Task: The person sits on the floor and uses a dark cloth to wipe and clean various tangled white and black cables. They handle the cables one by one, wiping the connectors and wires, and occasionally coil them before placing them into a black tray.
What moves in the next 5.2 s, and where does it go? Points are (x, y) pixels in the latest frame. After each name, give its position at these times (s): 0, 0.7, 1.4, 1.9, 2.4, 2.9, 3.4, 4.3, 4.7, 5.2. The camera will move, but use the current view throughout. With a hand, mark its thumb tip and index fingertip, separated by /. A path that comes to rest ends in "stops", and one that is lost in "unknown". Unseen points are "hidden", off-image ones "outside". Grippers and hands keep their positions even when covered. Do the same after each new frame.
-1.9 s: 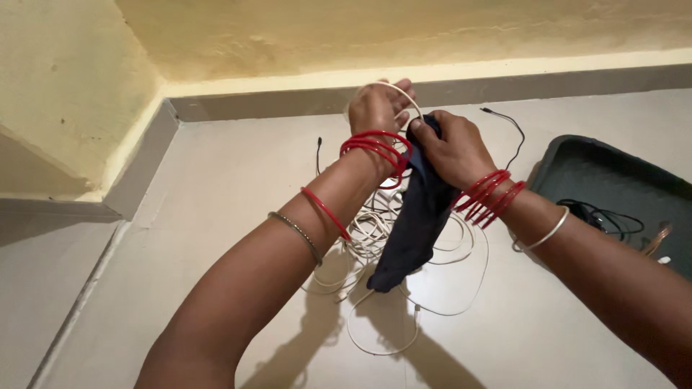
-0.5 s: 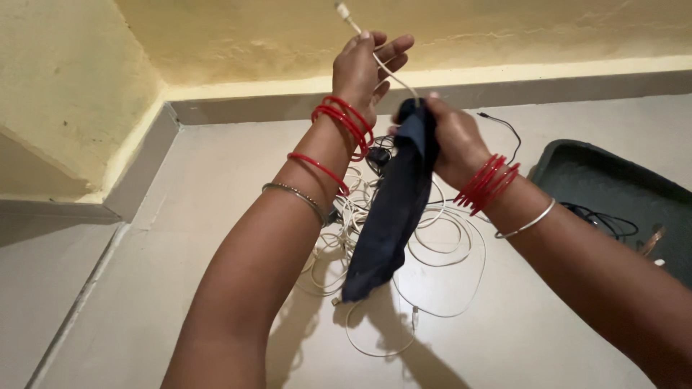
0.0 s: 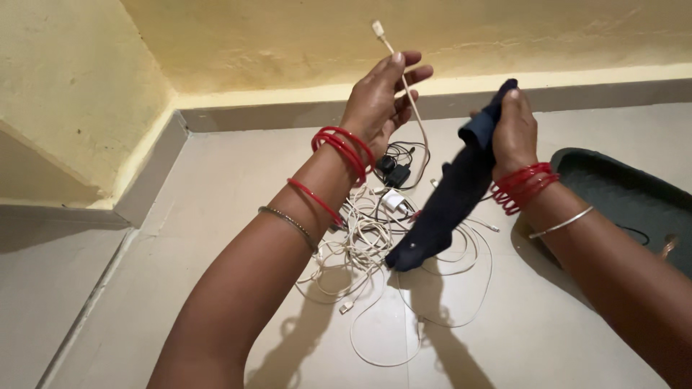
dark navy cloth: (458, 186) (444, 200) (465, 215) (447, 205) (441, 220) (451, 225) (463, 217) (417, 192) (410, 197) (427, 184)
white USB cable: (412, 104) (423, 104) (409, 136) (410, 154) (414, 159) (409, 154) (399, 150) (392, 115) (391, 115) (399, 121)
left hand: (397, 55)/(420, 59) (422, 73)/(435, 77) (410, 134)/(397, 143) (400, 158)/(390, 175) (411, 160)/(404, 170) (405, 151)/(401, 162) (399, 144)/(394, 162) (402, 140)/(399, 126) (397, 140)/(394, 128) (414, 147)/(411, 130)
right hand: (517, 90)/(495, 94) (427, 114)/(427, 120) (409, 146)/(419, 143) (420, 155)/(422, 150) (412, 162)/(422, 157) (415, 170)/(421, 157) (438, 144)/(432, 150) (450, 139)/(442, 124) (446, 136)/(444, 140) (460, 115)/(438, 124)

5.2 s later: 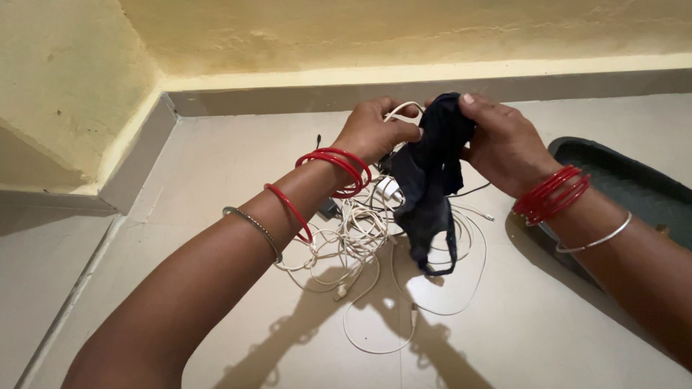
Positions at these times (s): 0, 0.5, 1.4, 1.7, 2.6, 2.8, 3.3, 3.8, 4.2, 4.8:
dark navy cloth: (431, 175) (415, 191) (451, 198) (448, 208) (439, 210) (430, 210) (443, 208) (438, 190) (450, 169) (452, 140)
white USB cable: (402, 106) (400, 98) (417, 115) (420, 115) (415, 122) (412, 129) (418, 127) (405, 100) (394, 85) (445, 75)
left hand: (418, 135)/(415, 116) (415, 129)/(409, 108) (415, 113)/(417, 127) (421, 114)/(414, 122) (415, 122)/(396, 146) (410, 129)/(394, 152) (409, 127)/(389, 161) (400, 95)/(382, 117) (421, 117)/(388, 112) (461, 108)/(442, 88)
right hand: (471, 99)/(446, 109) (483, 90)/(476, 106) (443, 104)/(427, 102) (429, 122)/(429, 116) (415, 140)/(429, 131) (411, 149)/(422, 136) (427, 138)/(437, 130) (417, 120)/(422, 105) (470, 66)/(469, 91) (539, 31)/(517, 48)

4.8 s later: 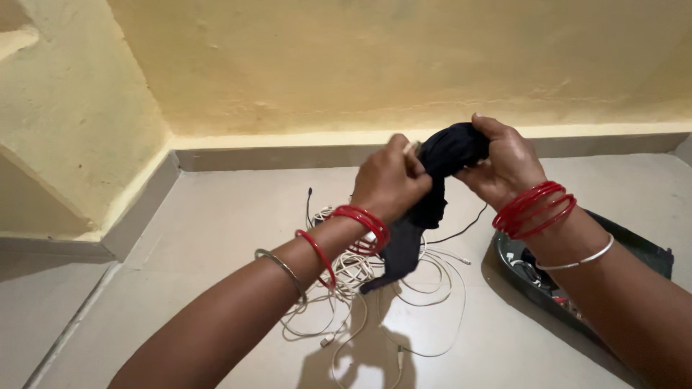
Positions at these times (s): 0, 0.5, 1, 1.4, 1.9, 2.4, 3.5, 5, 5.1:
dark navy cloth: (422, 200) (409, 207) (437, 209) (445, 221) (448, 247) (454, 260) (405, 234) (436, 221) (436, 222)
white USB cable: (411, 148) (382, 121) (391, 136) (405, 152) (398, 176) (374, 182) (380, 146) (393, 170) (396, 173)
left hand: (426, 173)/(410, 158) (399, 150)/(379, 143) (409, 135)/(391, 155) (405, 145)/(399, 167) (390, 171)/(382, 183) (365, 172)/(359, 185) (391, 179)/(375, 164) (379, 161)/(377, 178) (383, 163)/(379, 182)
right hand: (481, 115)/(467, 126) (451, 136)/(459, 154) (478, 115)/(446, 137) (426, 150)/(421, 133) (402, 190)/(411, 179) (438, 175)/(439, 191) (446, 163)/(444, 173) (463, 123)/(446, 139) (440, 143)/(431, 139)

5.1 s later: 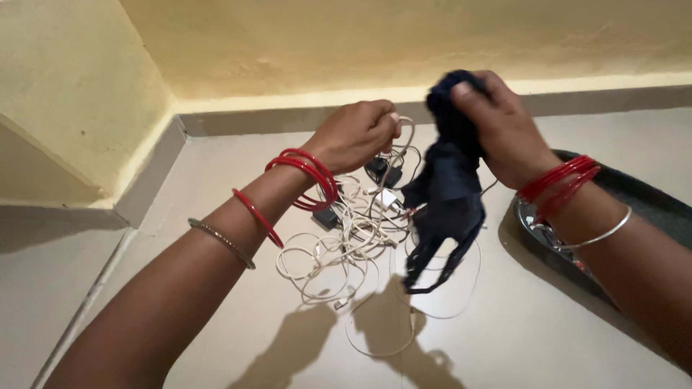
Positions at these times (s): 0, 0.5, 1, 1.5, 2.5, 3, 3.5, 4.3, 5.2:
dark navy cloth: (451, 178) (450, 212) (464, 209) (456, 199) (419, 167) (473, 212) (452, 218) (487, 209) (479, 216)
white USB cable: (409, 124) (401, 143) (395, 138) (403, 135) (374, 83) (378, 147) (394, 149) (397, 152) (402, 163)
left hand: (394, 113)/(390, 135) (399, 136)/(378, 147) (378, 124)/(369, 149) (405, 129)/(373, 152) (368, 74)/(360, 111) (336, 134)/(309, 162) (397, 136)/(376, 172) (371, 151)/(348, 181) (382, 160)/(355, 185)
right hand: (460, 87)/(450, 85) (405, 156)/(407, 143) (418, 150)/(429, 148) (402, 139)/(407, 124) (368, 98)/(397, 95) (420, 159)/(437, 157) (398, 163)/(412, 151) (425, 152)/(438, 145) (428, 168)/(437, 162)

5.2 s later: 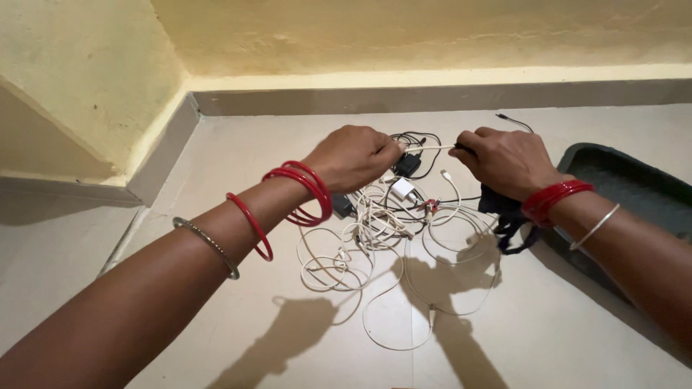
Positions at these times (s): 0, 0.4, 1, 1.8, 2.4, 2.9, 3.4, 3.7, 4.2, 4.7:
dark navy cloth: (505, 207) (469, 204) (502, 204) (472, 210) (463, 192) (483, 181) (466, 147) (467, 131) (449, 141) (444, 195)
white USB cable: (425, 148) (418, 132) (428, 140) (421, 134) (421, 133) (408, 114) (423, 71) (438, 37) (448, 16) (414, 129)
left hand: (405, 144)/(374, 170) (415, 121)/(408, 158) (405, 136)/(391, 161) (406, 126)/(405, 151) (413, 127)/(418, 148) (395, 113)/(403, 131) (418, 84)/(428, 77) (431, 58)/(441, 50) (453, 10)/(464, 20) (410, 92)/(421, 98)
right hand: (452, 154)/(462, 148) (416, 146)/(428, 134) (450, 143)/(463, 139) (426, 146)/(439, 140) (423, 141)/(438, 120) (468, 88)/(475, 89) (487, 23)/(462, 55) outside/(442, 24) (457, 3)/(450, 18) (481, 89)/(461, 102)

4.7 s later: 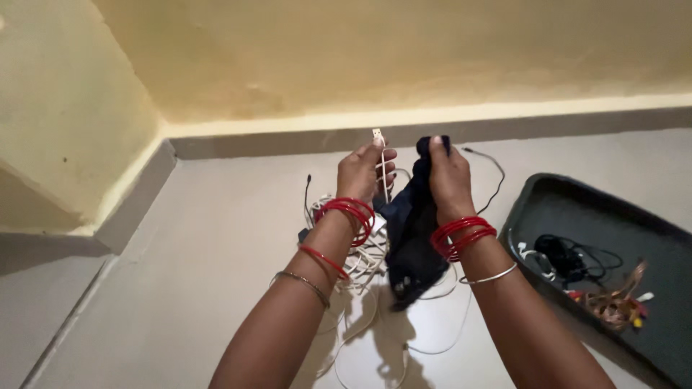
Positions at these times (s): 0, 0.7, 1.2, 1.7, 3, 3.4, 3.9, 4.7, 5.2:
dark navy cloth: (415, 229) (401, 257) (396, 267) (401, 269) (394, 279) (392, 294) (390, 285) (387, 278) (385, 281)
white USB cable: (384, 173) (388, 215) (390, 211) (394, 213) (378, 225) (359, 226) (374, 220) (362, 215) (363, 218)
left hand: (378, 142)/(387, 146) (394, 195)/(401, 202) (391, 210)/(397, 215) (394, 211)/(398, 220) (370, 201)/(382, 197) (340, 198)/(349, 194) (370, 203)/(386, 211) (352, 187)/(365, 194) (353, 193)/(372, 205)
right hand: (437, 139)/(421, 149) (396, 186)/(394, 195) (394, 204)/(391, 208) (397, 201)/(391, 210) (382, 242)/(382, 250) (379, 257)/(377, 262) (376, 234)/(380, 244) (372, 235)/(375, 237) (368, 236)/(371, 238)

